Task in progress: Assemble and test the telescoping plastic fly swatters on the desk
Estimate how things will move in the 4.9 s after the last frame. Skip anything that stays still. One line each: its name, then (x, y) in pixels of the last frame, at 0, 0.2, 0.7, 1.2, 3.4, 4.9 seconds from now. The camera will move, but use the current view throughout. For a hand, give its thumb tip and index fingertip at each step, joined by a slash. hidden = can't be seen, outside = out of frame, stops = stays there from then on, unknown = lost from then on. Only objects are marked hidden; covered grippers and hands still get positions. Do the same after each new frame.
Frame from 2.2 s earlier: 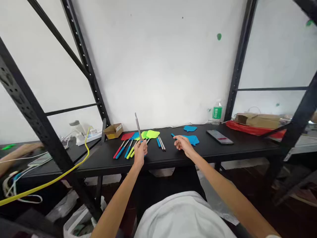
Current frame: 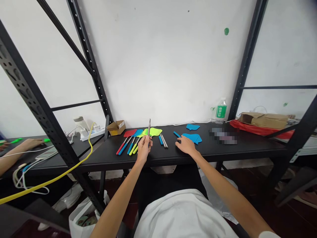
metal swatter rod with blue grip: (149, 132) (150, 132) (151, 132) (151, 132) (158, 136) (165, 141)
blue mesh swatter head: (191, 137) (191, 137) (187, 137) (189, 137) (196, 124) (187, 125)
left hand: (149, 136)/(152, 140) (150, 136)/(152, 140) (150, 136)/(153, 140) (150, 136)/(153, 140) (157, 139)/(160, 141) (163, 144)/(164, 144)
right hand: (177, 143)/(177, 141) (177, 143)/(176, 142) (185, 137)/(187, 131) (184, 142)/(192, 129) (194, 121)/(194, 125) (182, 128)/(190, 120)

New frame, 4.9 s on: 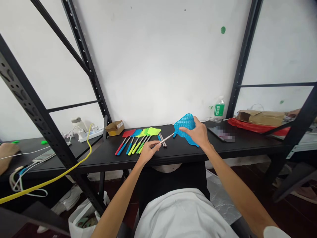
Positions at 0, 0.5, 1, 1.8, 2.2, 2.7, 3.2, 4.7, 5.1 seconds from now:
metal swatter rod with blue grip: (164, 140) (164, 141) (164, 141) (165, 139) (164, 138) (165, 140) (163, 140) (171, 138) (170, 137)
blue mesh swatter head: (185, 124) (185, 124) (185, 124) (185, 123) (184, 122) (186, 123) (184, 122) (190, 116) (189, 115)
right hand: (181, 127)/(188, 119) (180, 128)/(188, 119) (181, 127)/(189, 119) (191, 123)/(191, 114) (190, 121)/(189, 113) (190, 122)/(188, 113) (189, 123)/(187, 112) (194, 117)/(197, 112) (194, 117)/(194, 119)

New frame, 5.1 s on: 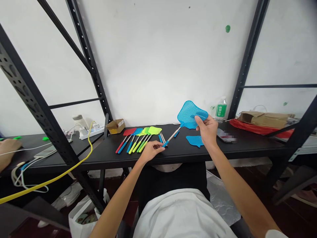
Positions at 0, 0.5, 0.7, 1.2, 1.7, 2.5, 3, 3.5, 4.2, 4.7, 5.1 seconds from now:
metal swatter rod with blue grip: (171, 137) (171, 137) (171, 137) (170, 137) (170, 137) (169, 137) (169, 137) (168, 138) (168, 138) (169, 137) (162, 133)
blue mesh swatter head: (191, 115) (191, 115) (191, 115) (189, 116) (189, 116) (187, 116) (186, 116) (186, 116) (186, 117) (187, 117) (177, 122)
left hand: (166, 148)/(165, 148) (165, 148)/(164, 147) (165, 148)/(165, 147) (163, 147)/(166, 147) (164, 147)/(165, 147) (165, 148)/(162, 148) (163, 146)/(164, 147) (165, 148)/(162, 147) (162, 146)/(164, 149) (165, 147)/(163, 147) (156, 139)/(156, 140)
right hand: (196, 117)/(196, 118) (196, 117)/(195, 119) (195, 117)/(195, 119) (194, 118)/(194, 120) (194, 118)/(194, 121) (191, 119)/(191, 123) (190, 119)/(190, 123) (191, 119)/(191, 124) (190, 120)/(191, 127) (189, 120)/(192, 132) (179, 132)/(177, 132)

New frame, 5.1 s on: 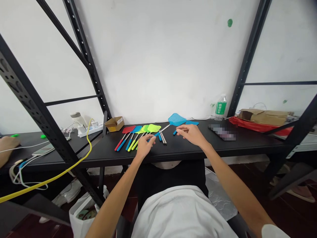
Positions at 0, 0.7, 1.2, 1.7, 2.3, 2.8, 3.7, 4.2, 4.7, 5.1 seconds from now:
metal swatter rod with blue grip: (161, 130) (131, 133) (132, 133) (127, 138) stops
blue mesh swatter head: (177, 120) (143, 124) (143, 127) stops
silver telescoping rod: (164, 138) (164, 138) (164, 138) (164, 138) (165, 137) (167, 138) (176, 132) (174, 136) stops
blue plastic handle grip: (160, 138) (160, 138) (160, 138) (160, 138) hidden hidden (156, 142) (158, 146) stops
left hand: (155, 136)/(155, 138) (128, 135)/(128, 136) (137, 130)/(136, 127) (165, 149)/(164, 140) (165, 148)/(164, 143) (161, 147)/(160, 146) (153, 146)/(158, 140) (158, 146)/(160, 145) stops
right hand: (178, 130)/(176, 130) (178, 131)/(176, 133) (178, 132)/(176, 133) (167, 147)/(162, 141) (167, 144)/(168, 144) (171, 142)/(172, 143) (172, 135)/(173, 135) (173, 133)/(172, 136) stops

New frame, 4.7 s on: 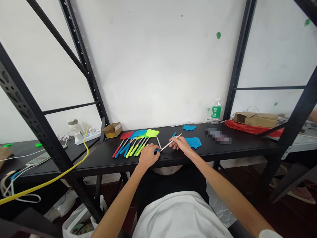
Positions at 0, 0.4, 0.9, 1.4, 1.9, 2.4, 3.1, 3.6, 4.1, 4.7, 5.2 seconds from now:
silver telescoping rod: (171, 142) (171, 142) (170, 142) (170, 140) (171, 141) (171, 140) (168, 138) (150, 127) (144, 131) (150, 132) (153, 133)
blue plastic handle grip: (157, 151) (157, 151) (157, 151) (156, 149) (157, 150) (157, 149) (154, 147) (146, 142) (143, 142) hidden hidden
left hand: (157, 151)/(159, 150) (157, 152)/(160, 150) (158, 151)/(160, 150) (157, 150)/(159, 148) (158, 151)/(160, 149) (159, 150)/(160, 149) (158, 147)/(159, 147) (151, 141)/(149, 144) (149, 139)/(145, 145) (148, 137)/(152, 142) (150, 139)/(154, 142)
right hand: (172, 138)/(169, 142) (172, 138)/(170, 141) (172, 138)/(170, 139) (172, 137)/(170, 140) (172, 138)/(171, 140) (171, 137)/(171, 139) (173, 134)/(170, 138) (171, 137)/(169, 140) (170, 139)/(169, 141) (189, 137)/(190, 132) (190, 147)/(190, 135)

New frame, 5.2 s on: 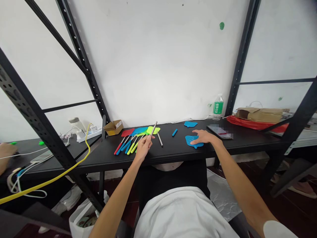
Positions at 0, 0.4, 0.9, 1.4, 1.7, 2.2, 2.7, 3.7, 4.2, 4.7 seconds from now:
silver telescoping rod: (154, 130) (155, 131) (156, 131) (157, 132) (157, 132) (158, 132) (158, 132) (159, 134) (164, 136) (165, 136)
blue mesh swatter head: (194, 140) (191, 136) (182, 133) (180, 134) (182, 134) (181, 134) (184, 133) (182, 124) stops
left hand: (151, 136)/(155, 139) (153, 136)/(156, 140) (153, 137)/(156, 140) (154, 137)/(157, 140) (154, 137)/(157, 141) (154, 137)/(157, 141) (154, 137)/(158, 140) (156, 138)/(158, 142) (159, 141)/(161, 144) (159, 142)/(162, 144)
right hand: (191, 143)/(192, 132) (189, 136)/(190, 128) (183, 134)/(185, 132) (181, 134)/(182, 133) (183, 134)/(183, 130) (182, 134)/(183, 132) (185, 134)/(185, 129) (185, 124)/(185, 123) (185, 122)/(185, 121) (184, 123)/(184, 121)

